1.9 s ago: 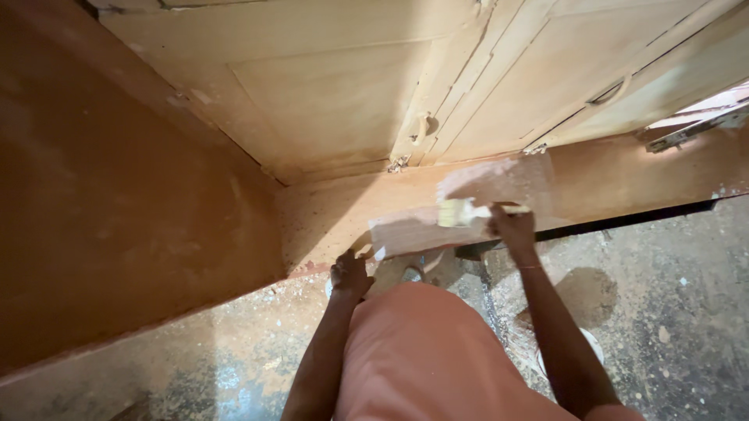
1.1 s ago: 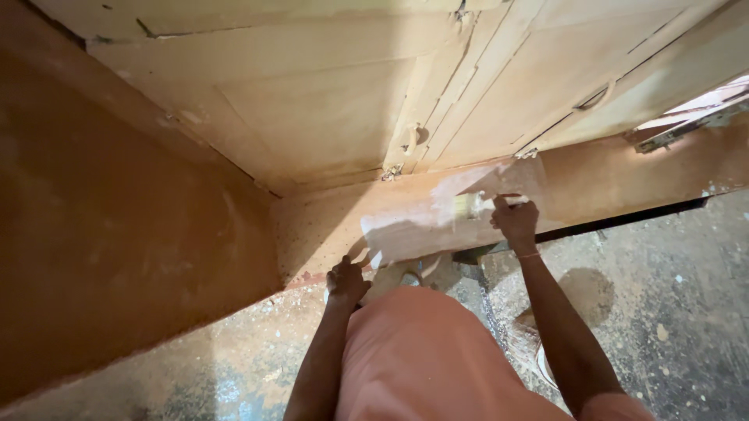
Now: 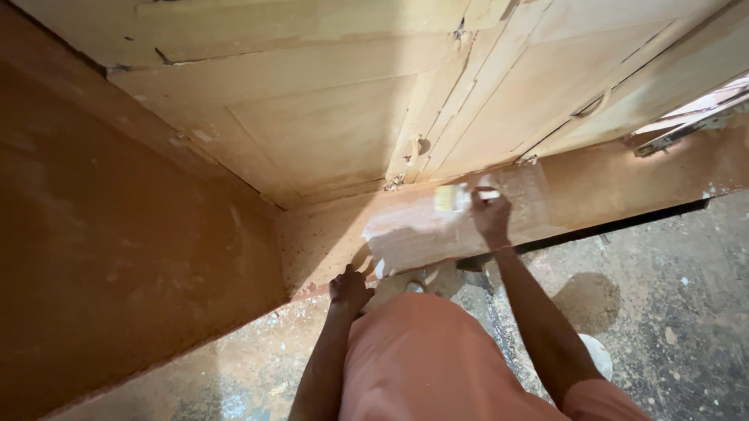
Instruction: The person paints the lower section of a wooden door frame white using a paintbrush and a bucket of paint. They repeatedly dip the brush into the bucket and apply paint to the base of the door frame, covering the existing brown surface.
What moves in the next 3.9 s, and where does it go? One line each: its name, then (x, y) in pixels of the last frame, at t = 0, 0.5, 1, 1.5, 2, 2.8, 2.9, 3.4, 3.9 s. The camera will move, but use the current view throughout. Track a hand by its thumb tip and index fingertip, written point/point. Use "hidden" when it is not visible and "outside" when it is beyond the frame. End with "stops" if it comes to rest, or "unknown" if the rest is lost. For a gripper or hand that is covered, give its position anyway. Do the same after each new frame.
paintbrush with a pale handle: (463, 198) (423, 211) (434, 213) (455, 207) (463, 226) (432, 261) (445, 249) (490, 210) (373, 213)
left hand: (374, 293)/(362, 282) (377, 295)/(365, 279) (377, 296)/(364, 283) (379, 299)/(362, 271) (378, 300)/(361, 269) (379, 304)/(361, 274) (379, 301)/(363, 274) (375, 306)/(358, 277) (373, 308)/(359, 278)
right hand: (475, 190)/(474, 191) (425, 215)/(420, 201) (434, 220)/(433, 205) (454, 220)/(452, 204) (476, 224)/(475, 220) (441, 265)/(437, 258) (460, 252)/(455, 245) (484, 225)/(489, 211) (378, 211)/(373, 206)

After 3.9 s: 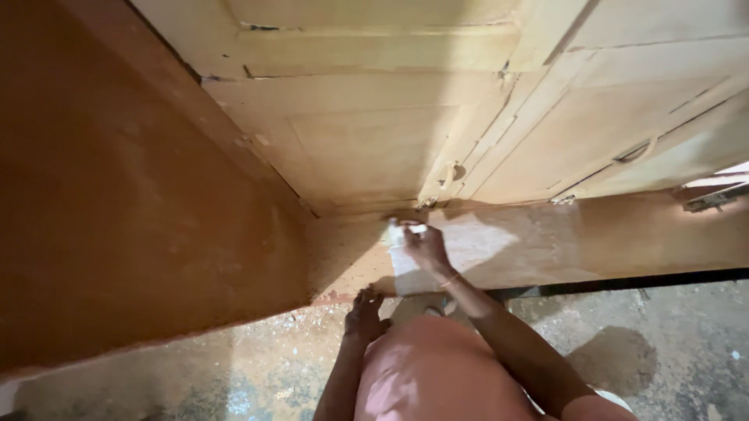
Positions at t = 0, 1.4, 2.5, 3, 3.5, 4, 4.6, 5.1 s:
paintbrush with a pale handle: (401, 230) (405, 259) (406, 281) (425, 262) (400, 236) (394, 233) (485, 227) (397, 247)
left hand: (391, 324)/(380, 292) (391, 330)/(382, 292) (372, 329)/(377, 291) (379, 315)/(375, 305) (381, 313)/(365, 280) (378, 316)/(366, 282) stops
right hand: (406, 230)/(401, 224) (414, 253)/(415, 248) (416, 278)/(417, 271) (423, 259)/(425, 254) (406, 235)/(406, 229) (394, 239)/(394, 226) (477, 250)/(476, 226) (403, 252)/(399, 241)

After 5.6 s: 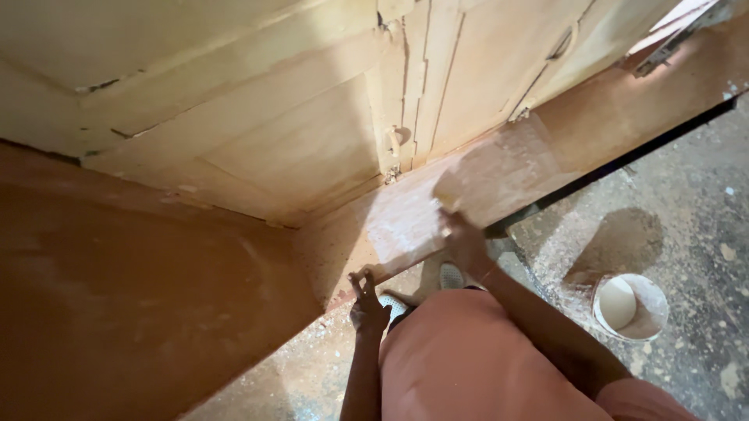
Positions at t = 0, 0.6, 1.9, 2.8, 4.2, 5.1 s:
paintbrush with a pale handle: (447, 203) (493, 230) (627, 325) (606, 307) (614, 315) (588, 313)
left hand: (392, 306)/(364, 270) (383, 313)/(363, 274) (440, 328)/(429, 301) (555, 400)/(543, 369) (574, 374)/(559, 351) (572, 366)/(563, 324)
right hand: (441, 233)/(439, 209) (482, 237)/(487, 224) (636, 327)/(633, 322) (611, 304)/(613, 305) (648, 336)/(635, 325) (597, 299)/(589, 299)

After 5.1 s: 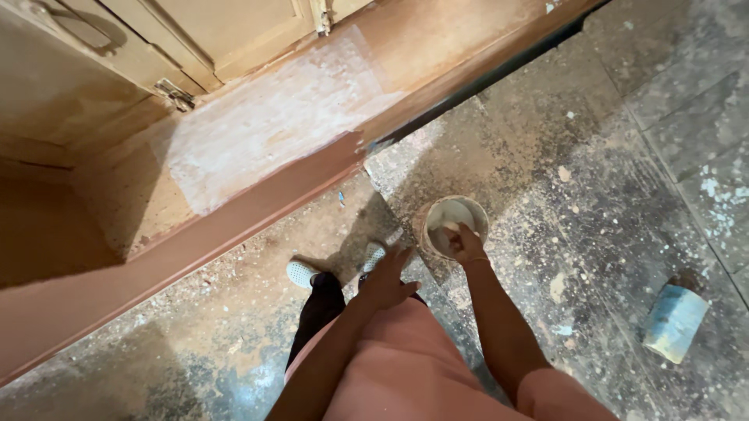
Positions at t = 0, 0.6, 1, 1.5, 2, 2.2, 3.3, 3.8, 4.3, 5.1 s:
paintbrush with a pale handle: (452, 232) (465, 264) (473, 285) (495, 248) (504, 252) (506, 252) (309, 186) (166, 213) (124, 218) (166, 178)
left hand: (419, 286)/(410, 246) (417, 280)/(409, 241) (417, 277)/(411, 243) (413, 275)/(406, 242) (395, 261)/(384, 231) (365, 259)/(348, 227) (92, 335)/(73, 342) (212, 285)/(174, 266) (218, 283)/(184, 254) (219, 277)/(185, 248)
right hand: (458, 216)/(453, 217) (469, 292)/(464, 276) (489, 309)/(484, 290) (517, 238)/(505, 238) (494, 209)/(480, 209) (487, 211)/(473, 207) (352, 195)/(341, 199) (181, 204)/(179, 197) (132, 207)/(136, 206) (166, 171)/(171, 164)

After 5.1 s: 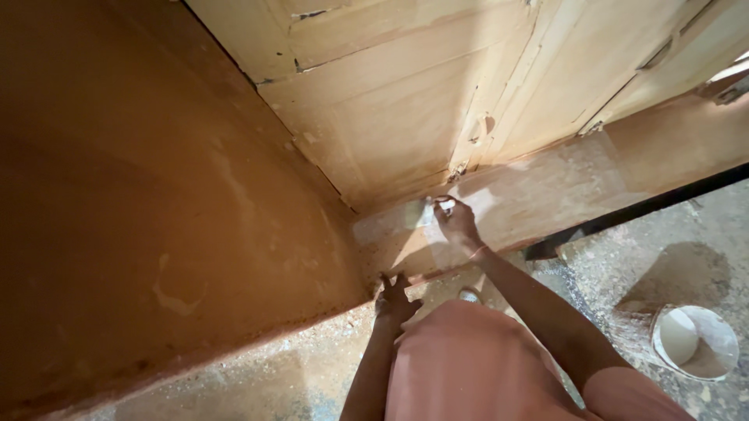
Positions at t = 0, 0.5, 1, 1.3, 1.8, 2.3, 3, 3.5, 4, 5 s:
paintbrush with a pale handle: (429, 210) (385, 227) (427, 211) (434, 213) (377, 234) (452, 203) (384, 237) (409, 250) (407, 234) (377, 188)
left hand: (422, 304)/(398, 270) (430, 306)/(405, 269) (426, 305)/(406, 274) (427, 306)/(408, 276) (427, 303)/(412, 272) (429, 309)/(407, 271) (439, 317)/(420, 290) (431, 320)/(412, 303) (428, 320)/(410, 301) (391, 282)/(338, 271)
right hand: (435, 206)/(436, 201) (390, 226)/(383, 226) (422, 209)/(419, 202) (435, 208)/(436, 196) (377, 228)/(377, 227) (452, 211)/(448, 200) (392, 257)/(378, 243) (410, 250)/(406, 246) (418, 241)/(401, 230) (370, 174)/(373, 171)

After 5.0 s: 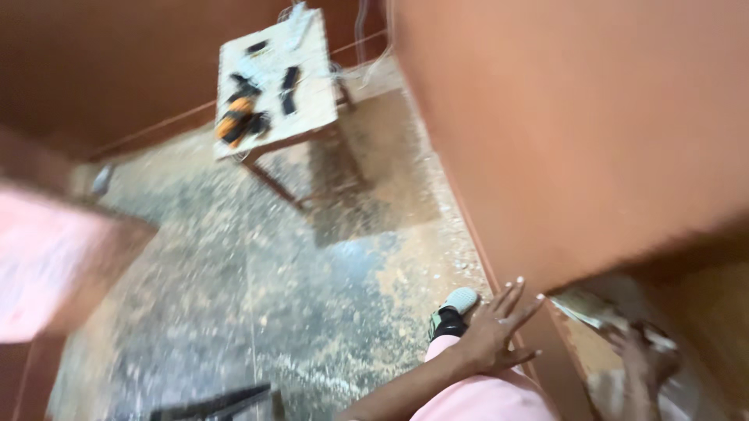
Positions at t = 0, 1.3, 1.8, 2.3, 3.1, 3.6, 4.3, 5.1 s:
paintbrush with a pale handle: (609, 319) (512, 330) (511, 327) (543, 365) (528, 322) (588, 368) (575, 397) (542, 367)
left hand: (536, 354)/(540, 296) (447, 356)/(451, 316) (452, 359)/(455, 319) (452, 364)/(461, 326) (451, 355)/(458, 325) (452, 351)/(456, 327) (466, 358)/(482, 335) (499, 329)/(531, 315)
right hand: (629, 311)/(630, 313) (525, 336)/(526, 333) (523, 333)/(524, 330) (517, 369)/(534, 355) (530, 326)/(539, 315) (582, 371)/(592, 362) (564, 385)/(574, 381) (538, 364)/(542, 361)

